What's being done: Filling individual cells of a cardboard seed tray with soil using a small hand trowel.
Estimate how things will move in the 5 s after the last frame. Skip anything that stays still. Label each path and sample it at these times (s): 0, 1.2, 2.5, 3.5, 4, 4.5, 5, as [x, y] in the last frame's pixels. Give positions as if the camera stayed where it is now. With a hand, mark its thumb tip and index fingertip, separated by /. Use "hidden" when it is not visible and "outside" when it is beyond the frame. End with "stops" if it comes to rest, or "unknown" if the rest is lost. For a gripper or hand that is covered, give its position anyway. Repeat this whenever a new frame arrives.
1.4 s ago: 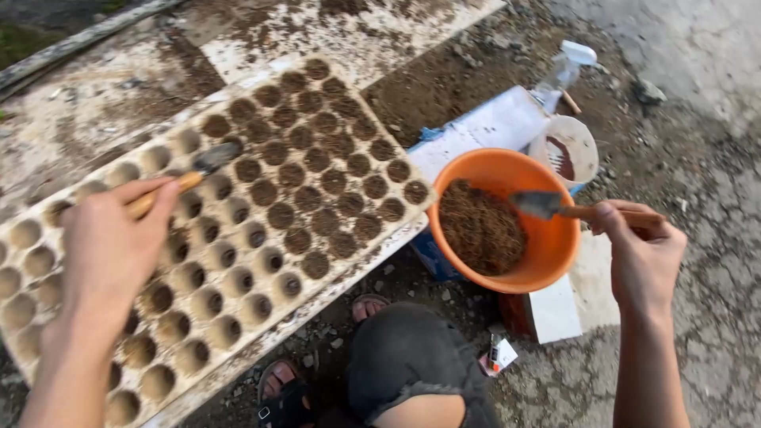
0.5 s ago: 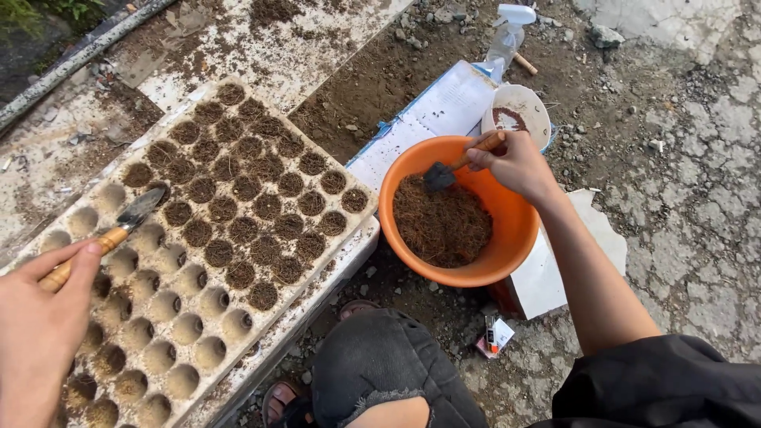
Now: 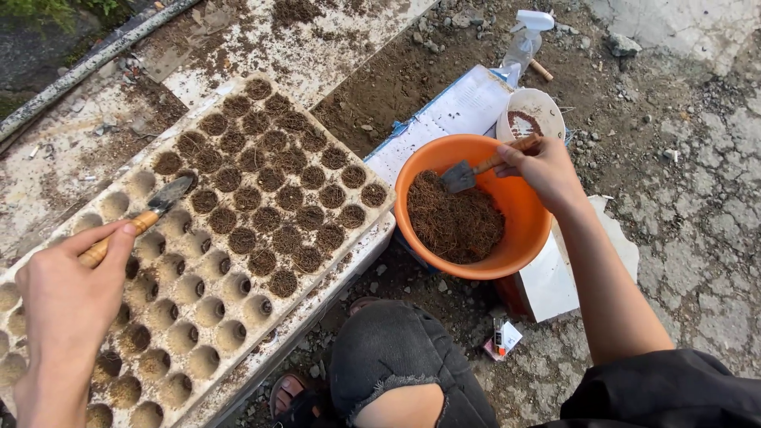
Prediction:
narrow mini trowel with light wooden handle: [144, 221] [148, 218] [152, 214] [175, 213] [184, 205] [165, 215] [175, 213]
wide mini shovel with brown wooden handle: [486, 165] [484, 171] [505, 165] [262, 122] [214, 133] [267, 145] [261, 153]
left hand: [122, 236]/[120, 230] [126, 233]/[125, 229] [133, 225]/[132, 218] [180, 220]/[191, 215] [190, 222]/[198, 218] [163, 223]/[173, 219] [171, 226]/[184, 220]
right hand: [502, 150]/[498, 157] [497, 154]/[495, 163] [535, 148]/[525, 156] [257, 98]/[267, 107] [210, 129]/[215, 129] [272, 136]/[280, 135] [265, 145]/[270, 142]

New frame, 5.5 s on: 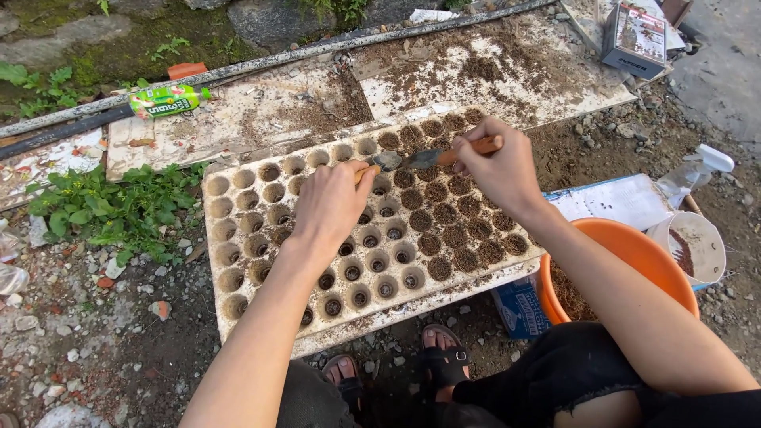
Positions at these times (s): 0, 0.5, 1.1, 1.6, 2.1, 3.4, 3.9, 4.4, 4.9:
narrow mini trowel with light wooden handle: [370, 168] [368, 169] [363, 169] [353, 169] [353, 163] [359, 168] [355, 156] stops
left hand: [370, 180]/[369, 177] [365, 174]/[364, 178] [359, 173]/[358, 174] [352, 172]/[353, 178] [351, 167]/[350, 172] [357, 171]/[358, 172] [352, 162]/[353, 161] stops
right hand: [463, 146]/[463, 148] [451, 156]/[457, 156] [455, 155]/[458, 154] [451, 152]/[453, 149] [448, 161]/[451, 155] [464, 154]/[463, 151] [458, 151]/[459, 153] [454, 156]/[454, 156] [451, 157]/[452, 158]

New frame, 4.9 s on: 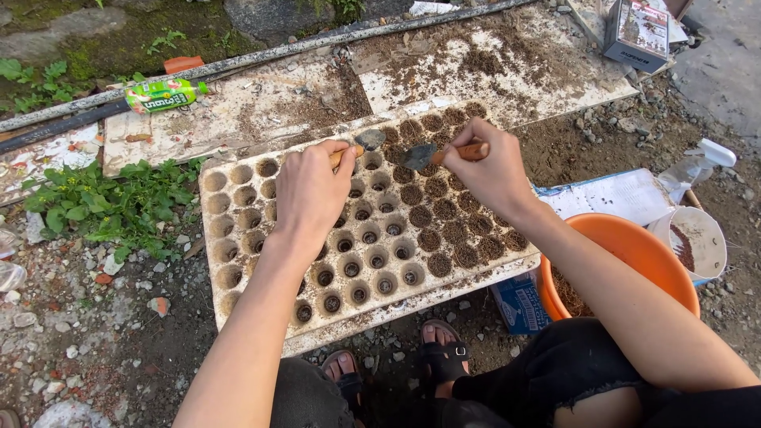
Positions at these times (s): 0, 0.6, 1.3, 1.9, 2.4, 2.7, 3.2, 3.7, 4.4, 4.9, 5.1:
narrow mini trowel with light wooden handle: [354, 151] [356, 154] [355, 154] [356, 153] [357, 153] [359, 155] [358, 153] [356, 155] [355, 157] [366, 167] [366, 167]
wide mini shovel with brown wooden handle: [441, 156] [439, 153] [427, 164] [426, 161] [441, 155] [447, 147] [445, 144] [444, 153] [448, 150] [442, 154] [432, 153]
left hand: [350, 156]/[351, 156] [355, 159]/[356, 158] [353, 158]/[353, 158] [353, 157]/[354, 158] [353, 158]/[353, 157] [354, 158]/[355, 161] [352, 158]/[353, 158] [351, 157]/[351, 157] [350, 161]/[349, 161] [362, 172]/[360, 173] [365, 174]/[362, 175]
right hand: [451, 153]/[452, 153] [445, 147]/[450, 147] [438, 171]/[432, 168] [431, 170]/[431, 162] [454, 158]/[456, 152] [464, 150]/[463, 143] [459, 145]/[459, 140] [458, 153]/[461, 152] [464, 152]/[464, 147] [453, 163]/[454, 156] [438, 162]/[443, 157]

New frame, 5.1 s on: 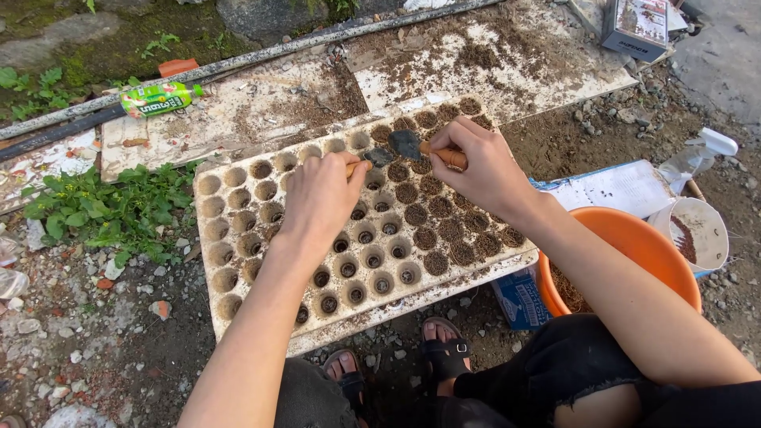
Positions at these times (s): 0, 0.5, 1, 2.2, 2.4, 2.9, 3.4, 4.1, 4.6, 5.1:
narrow mini trowel with light wooden handle: [361, 164] [356, 155] [350, 152] [355, 149] [348, 144] [319, 162] [310, 164] stops
wide mini shovel with brown wooden handle: [428, 149] [430, 153] [430, 152] [716, 249] [757, 425] [738, 352] [623, 253] [600, 244] stops
left hand: [360, 172]/[358, 172] [351, 160]/[349, 162] [349, 158]/[347, 159] [351, 152]/[353, 147] [347, 148]/[352, 139] [307, 168]/[301, 161] [297, 162]/[293, 157] stops
right hand: [434, 158]/[439, 153] [439, 160]/[441, 157] [444, 156]/[445, 150] [727, 275]/[711, 242] [740, 315]/[739, 279] [759, 409]/outside [623, 259]/[628, 250] [615, 241]/[619, 249] [621, 241]/[619, 250] [612, 242]/[603, 247]

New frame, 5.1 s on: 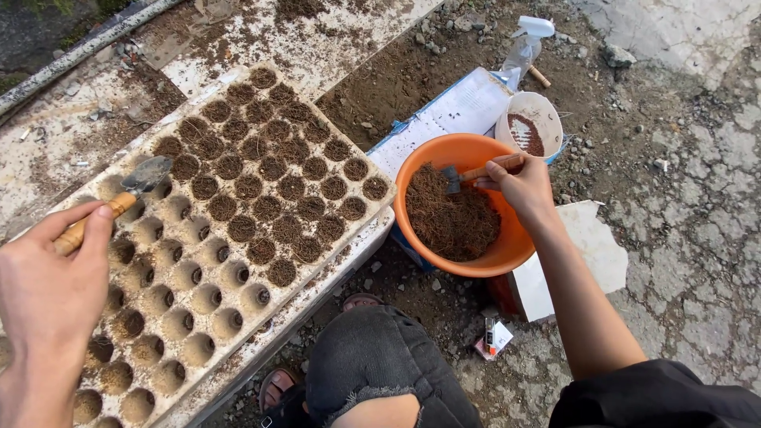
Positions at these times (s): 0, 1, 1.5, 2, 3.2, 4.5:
narrow mini trowel with light wooden handle: [120, 204] [122, 199] [142, 226] [162, 320] [169, 317] [126, 331]
wide mini shovel with brown wooden handle: [478, 172] [497, 168] [486, 150] [324, 224] [293, 214] [264, 264]
left hand: [93, 211]/[91, 205] [94, 211]/[90, 204] [126, 236]/[134, 226] [146, 329]/[166, 327] [163, 317]/[145, 367] [136, 336]/[105, 399]
right hand: [489, 165]/[484, 172] [523, 157]/[522, 167] [529, 137]/[524, 142] [341, 195]/[346, 202] [300, 200]/[305, 184] [313, 274]/[276, 256]

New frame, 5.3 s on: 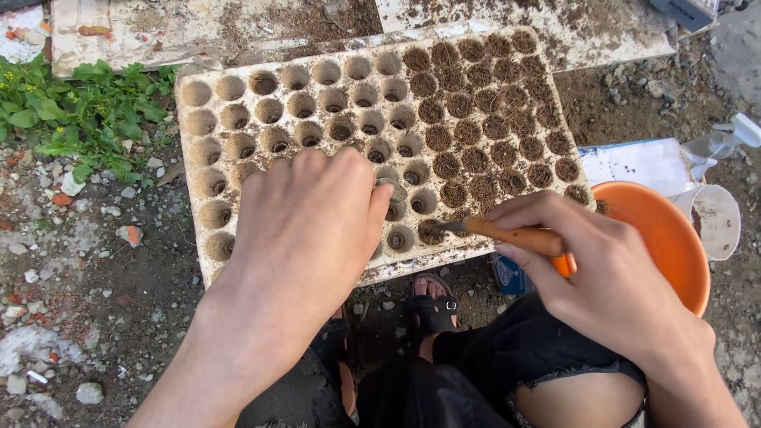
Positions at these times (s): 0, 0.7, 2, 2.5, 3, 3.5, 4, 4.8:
narrow mini trowel with light wooden handle: [390, 188] [400, 191] [402, 192] [411, 214] [412, 199] [432, 193] [449, 188] [449, 184]
wide mini shovel with brown wooden handle: [485, 227] [477, 233] [484, 227] [504, 215] [496, 221] [492, 221] [501, 223] [500, 222]
left hand: [376, 191]/[352, 232] [384, 194]/[362, 224] [389, 198]/[367, 231] [400, 217]/[376, 251] [400, 207]/[373, 255] [401, 232]/[402, 237] [452, 201]/[431, 183] [451, 181]/[433, 152]
right hand: [514, 255]/[514, 226] [500, 260]/[503, 242] [509, 249]/[510, 226] [520, 223]/[539, 206] [514, 228]/[533, 215] [496, 224]/[525, 221] [510, 225]/[536, 206] [505, 227]/[531, 205]

